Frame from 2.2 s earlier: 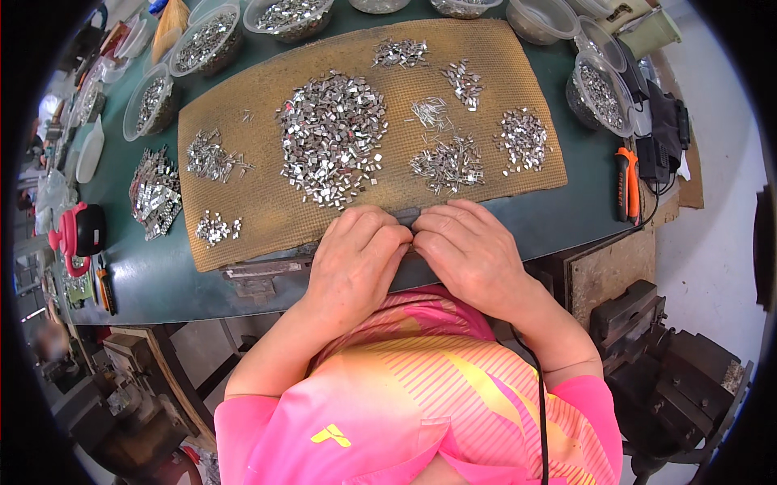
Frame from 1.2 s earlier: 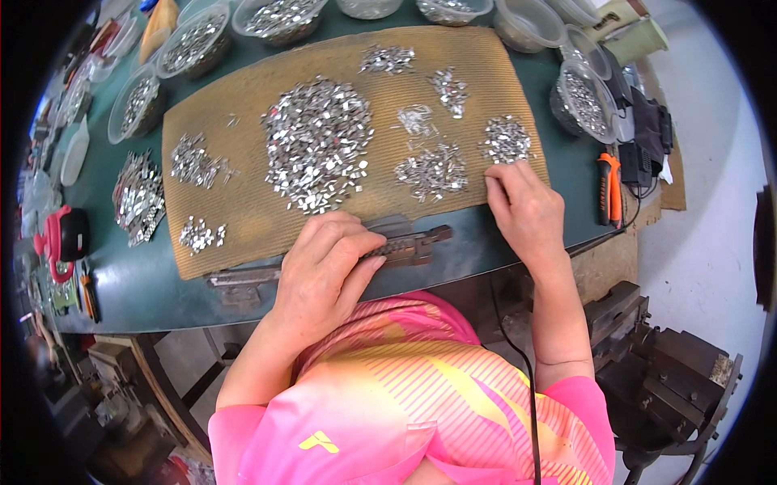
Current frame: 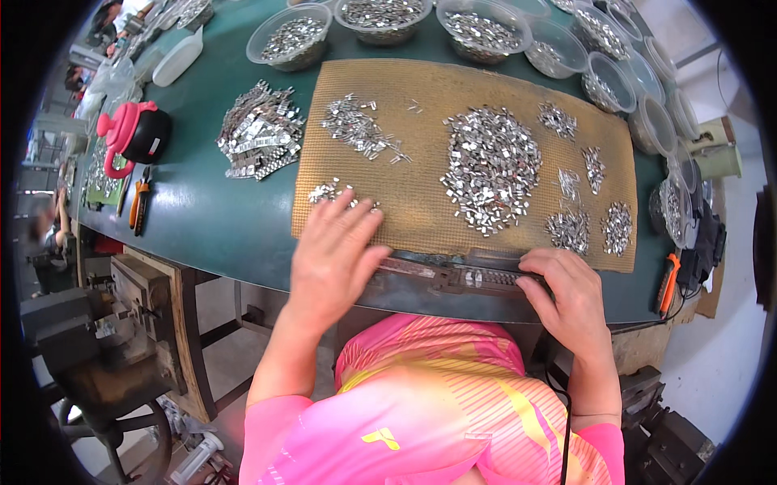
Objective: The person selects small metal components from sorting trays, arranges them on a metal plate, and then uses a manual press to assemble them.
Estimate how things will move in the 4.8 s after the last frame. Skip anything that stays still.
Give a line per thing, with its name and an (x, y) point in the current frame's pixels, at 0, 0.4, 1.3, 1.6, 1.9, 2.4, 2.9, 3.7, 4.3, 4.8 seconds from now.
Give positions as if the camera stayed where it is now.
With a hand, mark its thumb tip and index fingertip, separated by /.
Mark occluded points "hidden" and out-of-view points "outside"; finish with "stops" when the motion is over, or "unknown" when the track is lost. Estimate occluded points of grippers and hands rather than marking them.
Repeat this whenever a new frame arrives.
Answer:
left hand: (377, 244)/(374, 212) (437, 286)/(436, 240) (375, 225)/(378, 216) (377, 222)/(377, 214) (380, 221)/(378, 213) (378, 219)/(378, 214) (378, 220)/(377, 215) (431, 249)/(430, 241) (489, 286)/(502, 275) (361, 227)/(362, 218)
right hand: (521, 279)/(529, 267) (450, 224)/(449, 211) (404, 210)/(406, 202) (399, 212)/(399, 202) (410, 209)/(406, 201) (407, 208)/(410, 201) (404, 213)/(405, 205) (523, 285)/(526, 277) (518, 284)/(522, 275) (491, 265)/(493, 256)

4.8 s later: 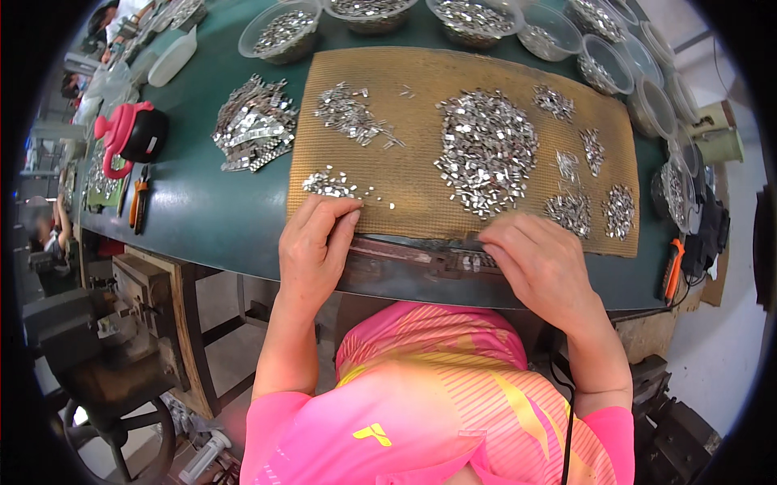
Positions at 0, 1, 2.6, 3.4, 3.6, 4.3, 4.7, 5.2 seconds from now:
left hand: (355, 217)/(355, 207) (367, 204)/(367, 196) (462, 285)/(479, 243) (341, 237)/(335, 219) (343, 217)/(344, 206) (364, 210)/(365, 202) (358, 207)/(356, 200) (355, 208)/(356, 202)
right hand: (488, 251)/(490, 240) (474, 225)/(480, 220) (498, 268)/(510, 258) (380, 183)/(379, 175) (387, 183)/(380, 175) (419, 196)/(423, 190) (508, 270)/(510, 264) (501, 276)/(504, 263)

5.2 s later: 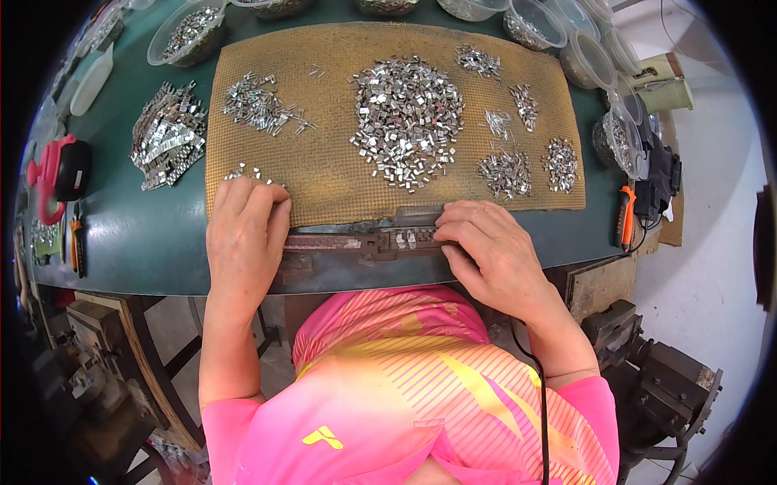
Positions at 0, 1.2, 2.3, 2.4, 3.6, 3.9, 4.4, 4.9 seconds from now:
left hand: (280, 203)/(280, 196) (301, 215)/(301, 200) (276, 215)/(275, 204) (276, 215)/(275, 204) (386, 305)/(414, 267) (335, 307)/(351, 274) (175, 291)/(169, 287) (327, 209)/(339, 166)
right hand: (446, 249)/(447, 235) (424, 245)/(436, 232) (310, 183)/(305, 178) (312, 184)/(307, 179) (444, 243)/(449, 234) (430, 245)/(431, 236) (430, 241)/(432, 229) (438, 199)/(419, 174)

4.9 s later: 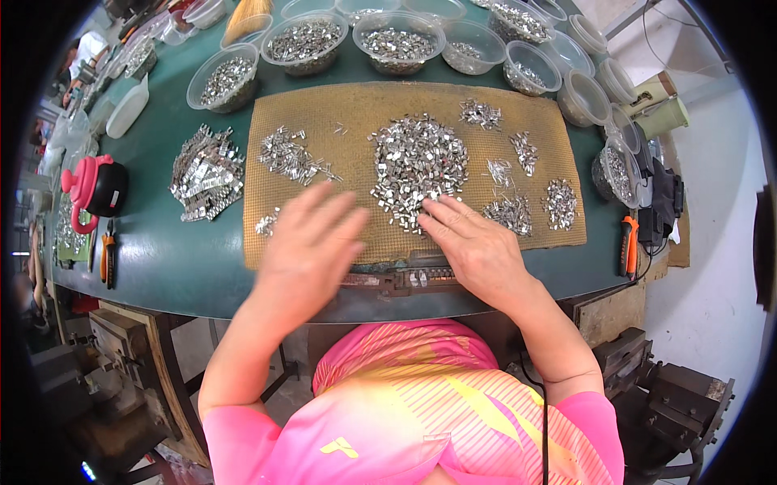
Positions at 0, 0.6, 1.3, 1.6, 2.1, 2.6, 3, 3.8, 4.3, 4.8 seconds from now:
left hand: (349, 249)/(359, 213) (430, 292)/(443, 253) (442, 233)/(440, 223) (425, 232)/(423, 223) (404, 257)/(405, 247) (450, 272)/(455, 262) (451, 265)/(460, 255) (423, 242)/(427, 233) stops
right hand: (446, 240)/(429, 219) (474, 234)/(470, 222) (471, 229)/(473, 225) (474, 239)/(476, 231) (482, 277)/(485, 269) (460, 238)/(469, 235) (463, 241)/(469, 235) (475, 268)/(479, 257) (453, 233)/(463, 230) (448, 240)/(458, 233)

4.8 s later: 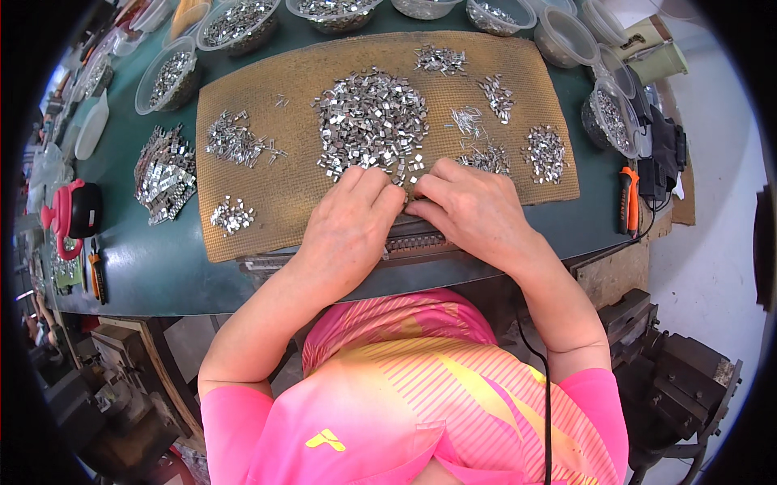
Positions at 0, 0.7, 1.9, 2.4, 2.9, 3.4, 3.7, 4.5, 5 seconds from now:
left hand: (391, 209)/(392, 201) (380, 230)/(381, 218) (397, 210)/(402, 197) (392, 204)/(396, 195) (366, 218)/(368, 205) (364, 228)/(363, 216) (406, 248)/(407, 239) (389, 208)/(389, 201) (381, 204)/(376, 197)
right hand: (418, 206)/(428, 197) (448, 241)/(446, 234) (437, 218)/(441, 207) (432, 218)/(430, 204) (426, 217)/(432, 205) (422, 229)/(428, 215) (409, 199)/(418, 191) (416, 245)/(416, 234) (424, 253)/(419, 240)

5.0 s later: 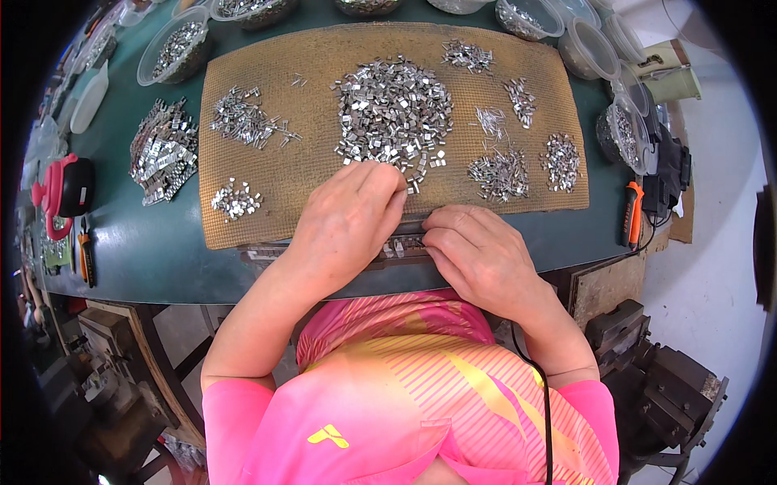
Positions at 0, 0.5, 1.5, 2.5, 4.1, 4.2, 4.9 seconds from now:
rusty metal press lever: (266, 252) (266, 252) (266, 252) (266, 252) (266, 252) (266, 252) (301, 251)
left hand: (397, 198)/(393, 191) (377, 226)/(379, 214) (415, 248)/(417, 238) (393, 245)/(398, 232) (392, 241)/(398, 226) (396, 243)/(400, 223) (275, 262)/(258, 243)
right hand: (436, 251)/(433, 238) (431, 208)/(433, 195) (436, 226)/(440, 215) (477, 237)/(477, 224) (483, 234)/(485, 223) (477, 237)/(482, 224) (491, 238)/(493, 223)

